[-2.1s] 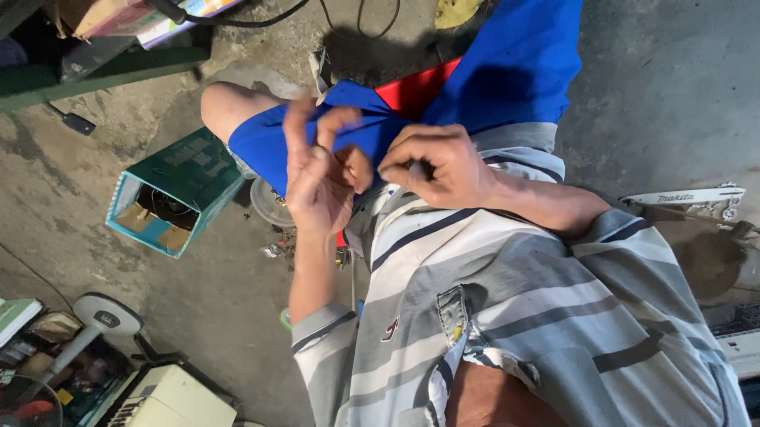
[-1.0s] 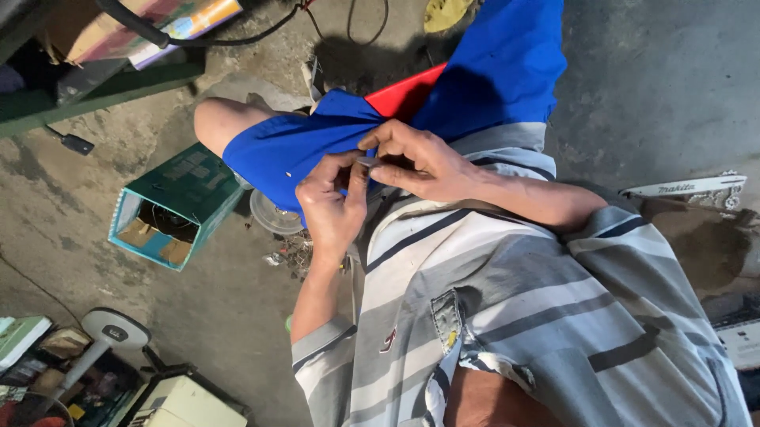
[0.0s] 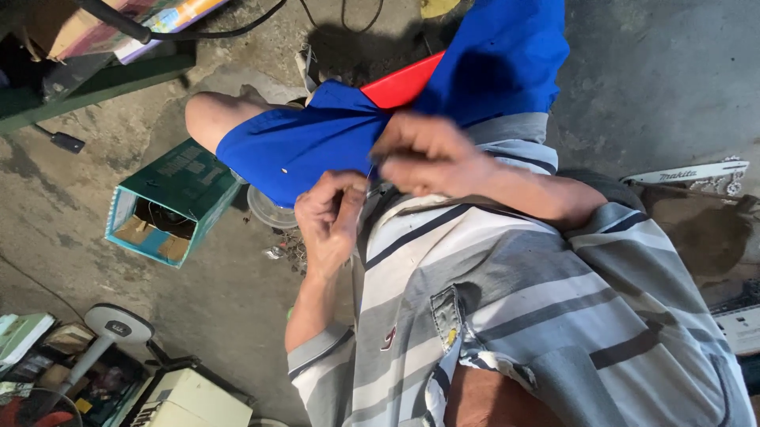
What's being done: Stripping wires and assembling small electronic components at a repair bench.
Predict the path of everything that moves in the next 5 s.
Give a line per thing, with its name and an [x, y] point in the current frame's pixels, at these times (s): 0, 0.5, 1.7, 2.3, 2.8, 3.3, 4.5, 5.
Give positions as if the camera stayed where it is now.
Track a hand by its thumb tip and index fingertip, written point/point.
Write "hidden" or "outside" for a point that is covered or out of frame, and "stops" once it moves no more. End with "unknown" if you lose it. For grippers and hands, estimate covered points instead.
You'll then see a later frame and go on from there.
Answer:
small metal utility knife: [382, 161] [391, 148] [426, 191] [397, 172] [395, 145] [372, 168] [394, 156] [406, 168]
thin copper wire: [369, 176] [375, 152] [370, 161] [368, 172] [337, 163] [362, 163] [377, 160] [375, 177]
left hand: [353, 184]/[365, 185] [356, 165]/[366, 148] [384, 185]/[383, 184] [354, 182]/[352, 187] [314, 185]/[306, 186] [335, 166]/[338, 167] [361, 165]/[365, 161] [359, 178]/[351, 183]
right hand: [391, 162]/[383, 146] [391, 160]/[386, 147] [386, 167]/[383, 159] [386, 169]/[381, 158] [406, 151]/[394, 123] [373, 178]/[360, 155] [391, 166]/[389, 147] [388, 187]/[386, 173]

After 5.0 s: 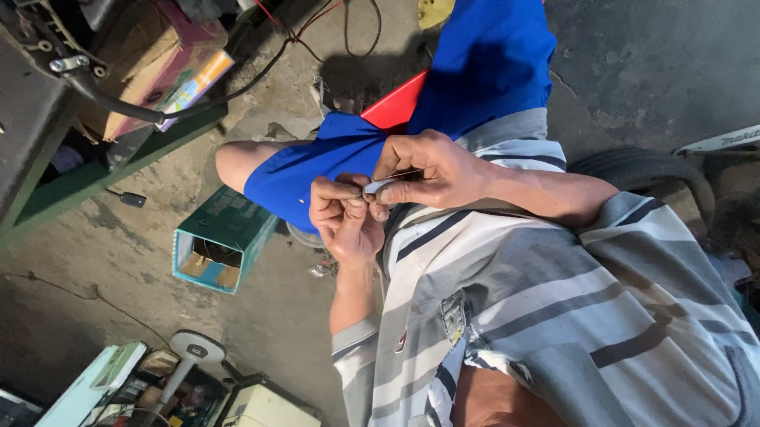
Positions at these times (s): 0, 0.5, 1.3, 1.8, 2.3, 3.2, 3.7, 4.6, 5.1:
small metal utility knife: [387, 183] [400, 153] [387, 189] [382, 200] [377, 209] [376, 195] [387, 209] [383, 175] [382, 205]
thin copper wire: [366, 195] [379, 167] [372, 199] [365, 205] [359, 211] [363, 201] [364, 206] [374, 192] [353, 186]
left hand: [355, 197]/[349, 202] [364, 194]/[367, 183] [359, 202]/[354, 205] [349, 231]/[353, 228] [372, 231]/[372, 236] [368, 214]/[383, 218] [376, 229]/[385, 223] [378, 239]/[386, 229] [371, 230]/[377, 229]
right hand: [372, 203]/[370, 190] [394, 172]/[391, 145] [385, 199]/[386, 192] [433, 145]/[444, 158] [374, 215]/[364, 205] [380, 201]/[365, 184] [383, 210]/[373, 200] [389, 178]/[387, 170] [390, 213]/[368, 191]

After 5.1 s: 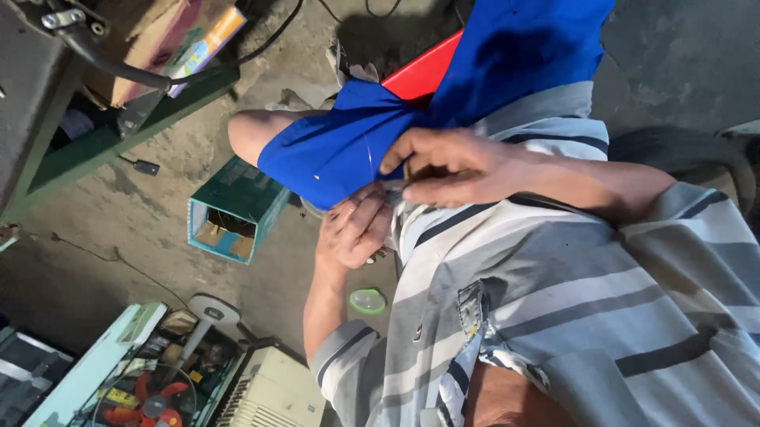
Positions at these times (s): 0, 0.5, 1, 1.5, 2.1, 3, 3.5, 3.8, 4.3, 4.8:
small metal utility knife: [401, 186] [398, 184] [404, 190] [405, 159] [399, 180] [401, 182] [402, 183] [395, 176] [392, 165] [391, 173]
thin copper wire: [370, 164] [381, 169] [379, 165] [393, 172] [372, 178] [375, 174] [377, 173] [379, 173] [379, 174] [374, 149]
left hand: [387, 212]/[393, 211] [393, 224]/[403, 214] [392, 218]/[405, 208] [392, 216]/[406, 211] [361, 181]/[363, 180] [372, 197]/[358, 186] [358, 178]/[361, 177] [365, 173]/[365, 170] [371, 176]/[371, 175] [374, 179]/[373, 185]
right hand: [409, 196]/[386, 170] [401, 188]/[394, 180] [405, 196]/[389, 180] [407, 164]/[404, 158] [397, 191]/[382, 161] [438, 114]/[440, 115] [409, 192]/[385, 152] [394, 193]/[382, 164] [391, 173]/[384, 160] [395, 180]/[385, 167]

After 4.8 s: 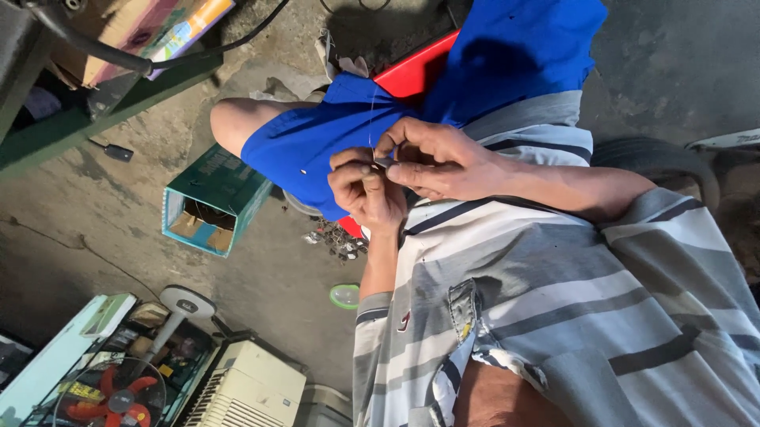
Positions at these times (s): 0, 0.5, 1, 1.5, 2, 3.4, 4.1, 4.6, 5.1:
small metal utility knife: [389, 165] [392, 175] [398, 164] [398, 162] [387, 156] [400, 145] [400, 174] [401, 172] [401, 155]
thin copper wire: [372, 140] [376, 148] [392, 175] [372, 151] [388, 139] [392, 158] [378, 161] [397, 161] [395, 171]
left hand: [370, 171]/[368, 177] [375, 180]/[386, 186] [385, 182]/[392, 189] [360, 163]/[366, 162] [364, 161]/[371, 163] [377, 148]/[391, 157] [384, 163]/[371, 163] [389, 171]/[373, 168] [399, 183]/[391, 175]
right hand: [393, 173]/[383, 158] [400, 181]/[383, 159] [401, 168]/[397, 168] [397, 171]/[379, 130] [385, 165]/[379, 150] [404, 150]/[394, 142] [404, 184]/[377, 150] [401, 184]/[387, 163] [402, 160]/[395, 150]

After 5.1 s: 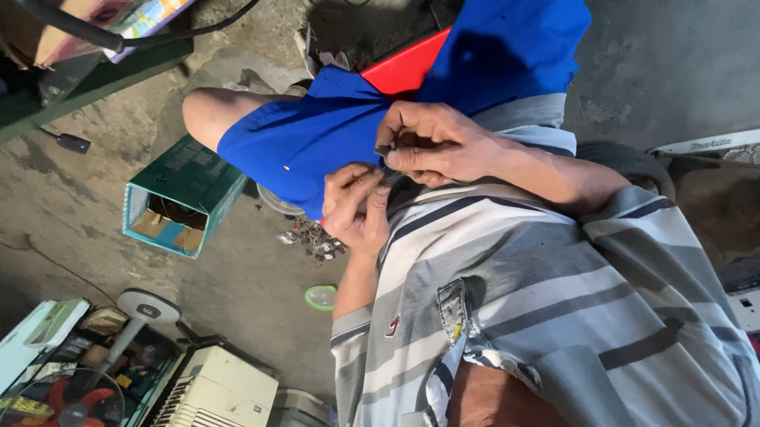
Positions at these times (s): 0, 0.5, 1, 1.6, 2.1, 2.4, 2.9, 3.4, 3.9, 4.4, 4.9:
small metal utility knife: [389, 152] [390, 141] [379, 162] [391, 147] [386, 155] [380, 160] [410, 144] [387, 185] [409, 157] [393, 183] [411, 107]
thin copper wire: [382, 168] [378, 144] [372, 138] [377, 155] [355, 159] [379, 149] [387, 163] [369, 157] [379, 170] [372, 182] [373, 168]
left hand: [387, 181]/[378, 173] [349, 173]/[347, 174] [337, 168]/[336, 167] [348, 169]/[347, 169] [343, 169]/[333, 170] [350, 171]/[349, 173] [353, 193]/[336, 188] [348, 196]/[342, 197] [381, 212]/[393, 204] [383, 218]/[386, 217] [370, 218]/[372, 215]
right hand: [390, 157]/[383, 147] [391, 141]/[388, 131] [387, 166]/[372, 146] [392, 154]/[386, 145] [392, 170]/[375, 134] [382, 174]/[377, 155] [418, 152]/[418, 139] [393, 192]/[375, 166] [398, 163]/[391, 151] [389, 187]/[382, 178] [415, 109]/[414, 96]

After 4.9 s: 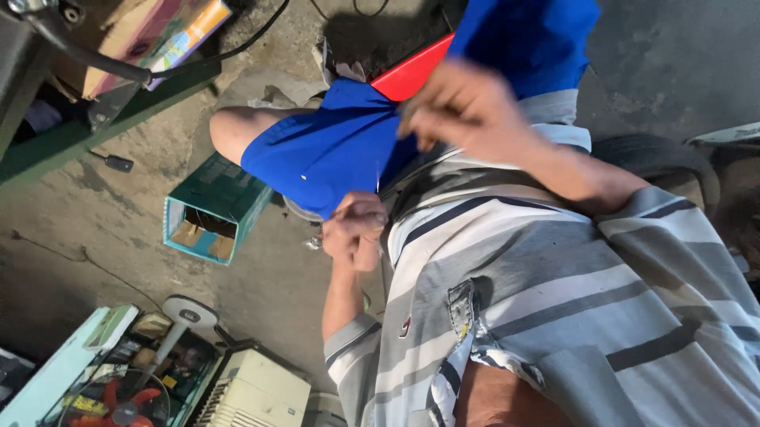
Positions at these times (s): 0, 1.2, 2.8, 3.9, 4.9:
small metal utility knife: [410, 119] [415, 116] [450, 71] [389, 169] [395, 153]
thin copper wire: [379, 178] [389, 158] [321, 178] [370, 169] [360, 165]
left hand: [377, 226]/[380, 223] [379, 218]/[390, 215] [328, 188]/[322, 193] [350, 172]/[352, 169] [335, 190]/[334, 190]
right hand: [414, 120]/[412, 108] [406, 140]/[409, 131] [445, 82]/[453, 67] [386, 177]/[377, 160] [398, 159]/[383, 135]

